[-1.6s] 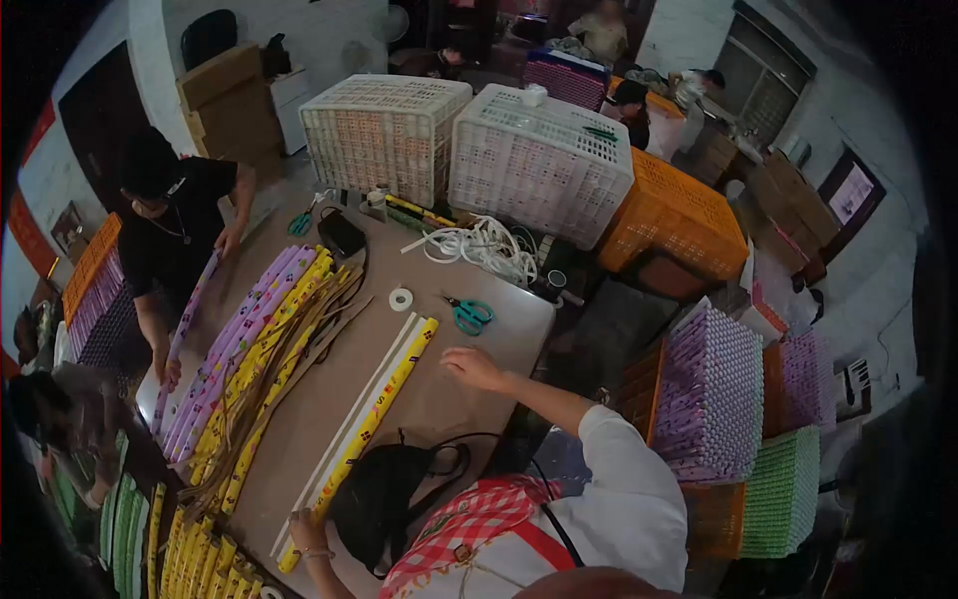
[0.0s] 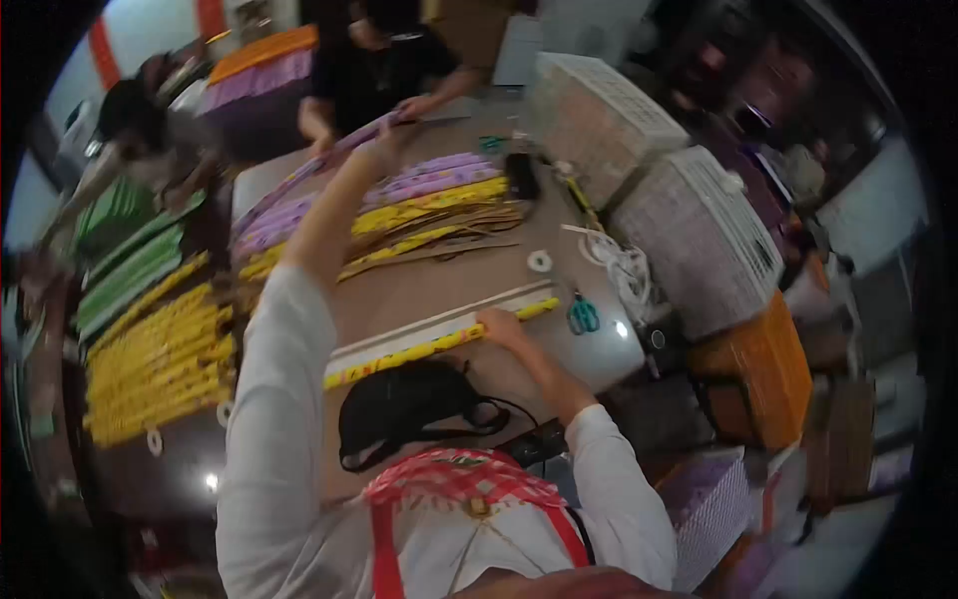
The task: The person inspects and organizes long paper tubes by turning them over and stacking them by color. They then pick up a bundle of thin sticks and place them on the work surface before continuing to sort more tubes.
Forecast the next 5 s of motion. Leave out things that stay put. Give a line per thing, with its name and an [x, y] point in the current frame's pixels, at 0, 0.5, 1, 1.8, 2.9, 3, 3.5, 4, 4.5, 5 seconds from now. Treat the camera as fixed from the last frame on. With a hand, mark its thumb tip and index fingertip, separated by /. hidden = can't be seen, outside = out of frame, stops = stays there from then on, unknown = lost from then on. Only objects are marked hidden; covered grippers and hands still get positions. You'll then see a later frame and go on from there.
yellow patterned paper tube: [416, 350] [425, 350] [412, 353] [397, 358] [410, 352] [413, 351] [410, 349] stops
left hand: [395, 171]/[388, 144] [339, 390]/[334, 369] [328, 390]/[326, 376] [332, 388]/[324, 377] [331, 387]/[326, 370] [330, 387]/[324, 370] [323, 385]/[324, 373] [324, 390]/[325, 367] [326, 385]/[322, 372] [324, 383]/[322, 369]
right hand: [481, 329]/[481, 323] [483, 335]/[480, 323] [484, 329]/[480, 322] [482, 334]/[474, 320] [491, 331]/[487, 316] [491, 331]/[487, 316] [497, 326]/[492, 311] [506, 320]/[498, 305] stops

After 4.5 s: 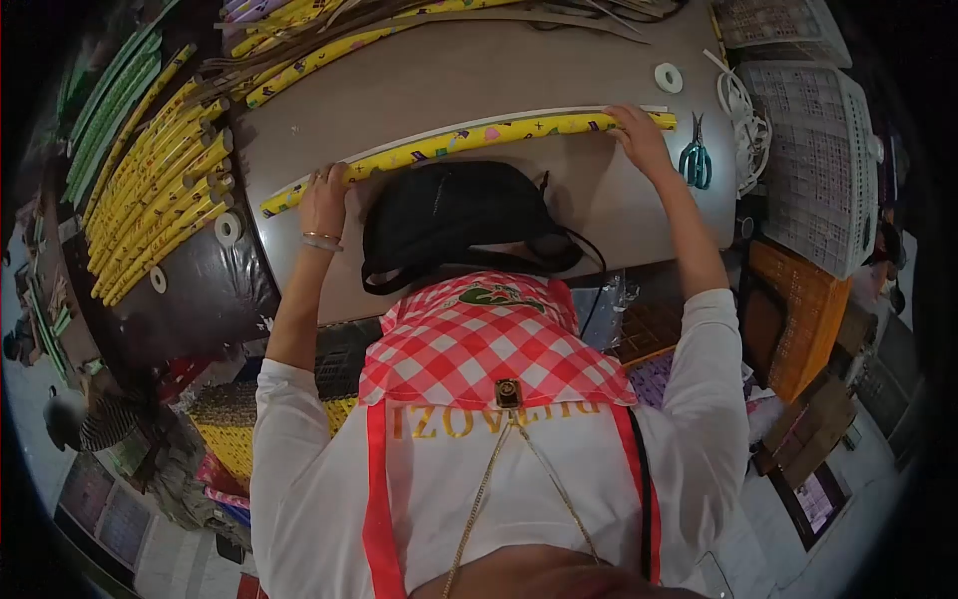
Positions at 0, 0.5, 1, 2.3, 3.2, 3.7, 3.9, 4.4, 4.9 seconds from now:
yellow patterned paper tube: [461, 139] [464, 135] [463, 121] [470, 93] [524, 114] [544, 139] [551, 147] [565, 167] [538, 208]
left hand: [347, 183]/[343, 166] [345, 179]/[343, 162] [355, 165]/[340, 137] [404, 112]/[405, 87] [574, 89]/[556, 83] [571, 136]/[553, 123] [571, 148]/[555, 129] [577, 170]/[563, 149] [560, 212]/[552, 184]
right hand: [615, 130]/[610, 110] [615, 127]/[610, 108] [612, 104]/[608, 92] [593, 83]/[609, 77] [614, 91]/[627, 89] [721, 113]/[703, 106] [750, 134]/[716, 118] [795, 188]/[780, 153] [561, 240]/[571, 170]

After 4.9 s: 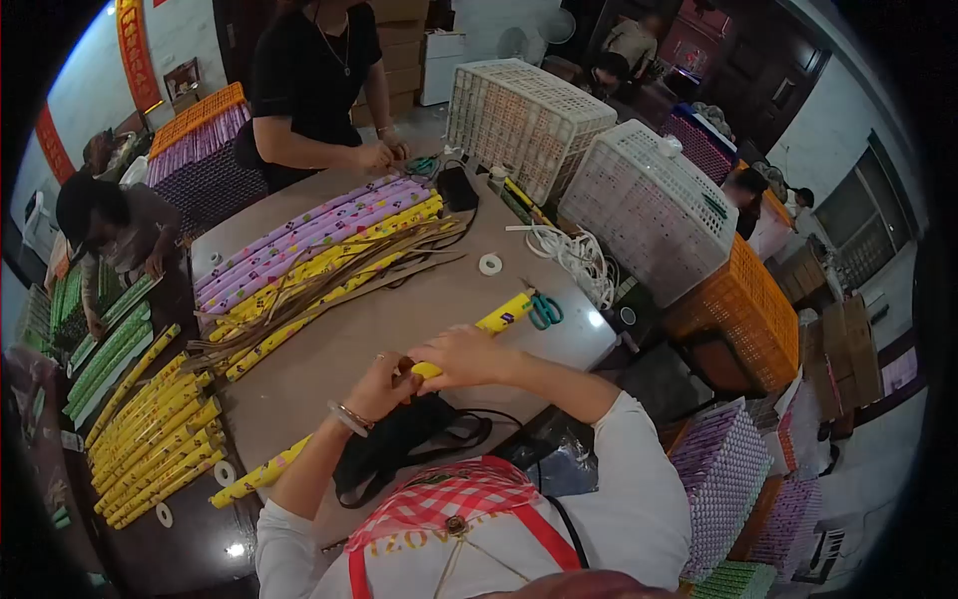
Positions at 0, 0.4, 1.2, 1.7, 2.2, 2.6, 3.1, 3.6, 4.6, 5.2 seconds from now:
yellow patterned paper tube: [404, 380] [404, 392] [322, 400] [310, 409] [310, 402] [313, 416] [315, 420] [315, 422] stops
left hand: [416, 375]/[408, 366] [419, 391]/[416, 381] [342, 407]/[340, 395] [352, 402]/[341, 391] [283, 421]/[290, 408] [316, 410]/[316, 407] [307, 417]/[308, 414] [304, 419]/[305, 416] [318, 425]/[325, 418] [322, 426]/[326, 433]
right hand: [426, 392]/[411, 351] [429, 404]/[416, 363] [403, 395]/[402, 360] [388, 411]/[384, 380] [394, 407]/[392, 374] [390, 410]/[388, 379] [382, 417]/[380, 407] [382, 413]/[378, 410] [366, 421]/[365, 406] [349, 429]/[358, 422]

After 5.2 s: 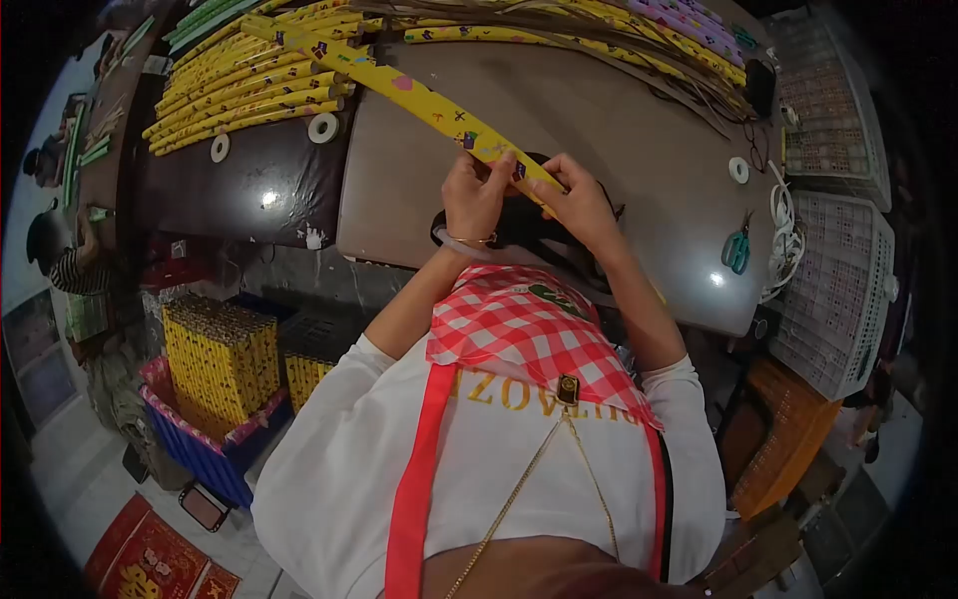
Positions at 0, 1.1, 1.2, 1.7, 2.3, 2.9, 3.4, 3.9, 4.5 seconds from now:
yellow patterned paper tube: [491, 147] [496, 143] [495, 143] [487, 139] [476, 140] [554, 181] [580, 195] [567, 200] [531, 167]
left hand: [508, 153]/[500, 162] [513, 164]/[510, 166] [525, 169]/[517, 170] [496, 144]/[500, 144] [405, 111]/[434, 111] [436, 108]/[453, 108] [490, 115]/[497, 117] [498, 96]/[497, 104] [457, 79]/[467, 82]
right hand: [533, 180]/[542, 180] [550, 178]/[546, 179] [551, 181]/[549, 179] [563, 192]/[563, 186] [571, 200]/[572, 191] [598, 211]/[603, 199] [616, 222]/[619, 213] [732, 353]/[729, 356] [696, 339]/[684, 353]

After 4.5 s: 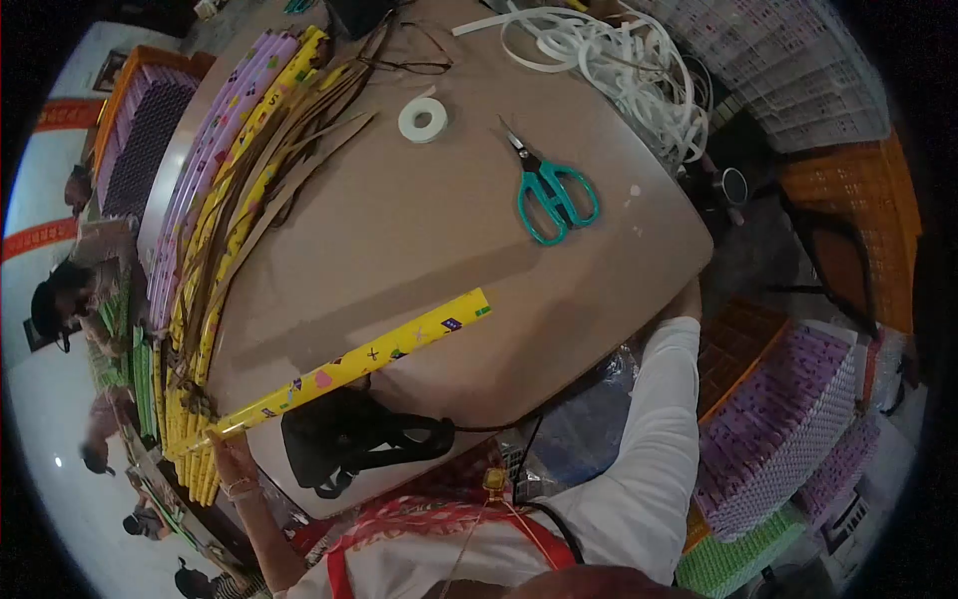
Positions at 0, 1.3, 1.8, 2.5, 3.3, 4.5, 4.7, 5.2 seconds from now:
yellow patterned paper tube: [326, 377] [244, 429] [275, 449] [269, 486] [223, 550] [231, 555] stops
black smartphone: hidden [463, 270] [457, 250] [466, 236] stops
left hand: [207, 434]/[215, 420] [212, 512]/[216, 494] [240, 536]/[247, 522] [236, 526]/[245, 509] [236, 526]/[237, 514] [249, 537]/[248, 520] [247, 543]/[243, 526] [244, 547]/[244, 533]
right hand: [688, 266]/[695, 286] [459, 285]/[492, 260] [433, 293]/[494, 243] [276, 520]/[241, 498] [256, 518]/[238, 515] [247, 532]/[239, 515] stops

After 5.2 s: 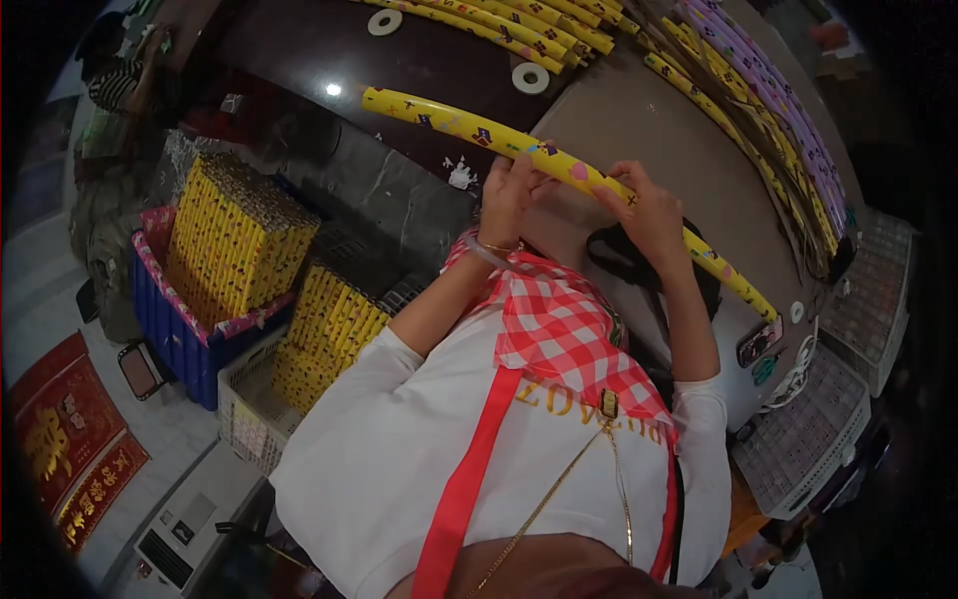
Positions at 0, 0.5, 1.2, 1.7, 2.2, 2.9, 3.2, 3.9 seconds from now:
yellow patterned paper tube: [588, 178] [597, 179] [589, 181] [612, 188] [583, 79] outside outside outside
bundle of thin brown strips: [769, 135] [769, 135] [769, 135] [769, 135] [769, 135] [769, 135] [769, 135] [751, 144]
left hand: [523, 152]/[536, 145] [535, 167]/[542, 152] [517, 147]/[524, 135] [360, 114]/[393, 102] [452, 32]/[468, 45] outside outside [640, 114]/[655, 82]
right hand: [599, 191]/[619, 175] [609, 193]/[630, 175] [617, 200]/[637, 184] [640, 215]/[662, 199] [661, 190]/[675, 163] [560, 7]/outside [676, 81]/[692, 61] [743, 150]/[757, 137]

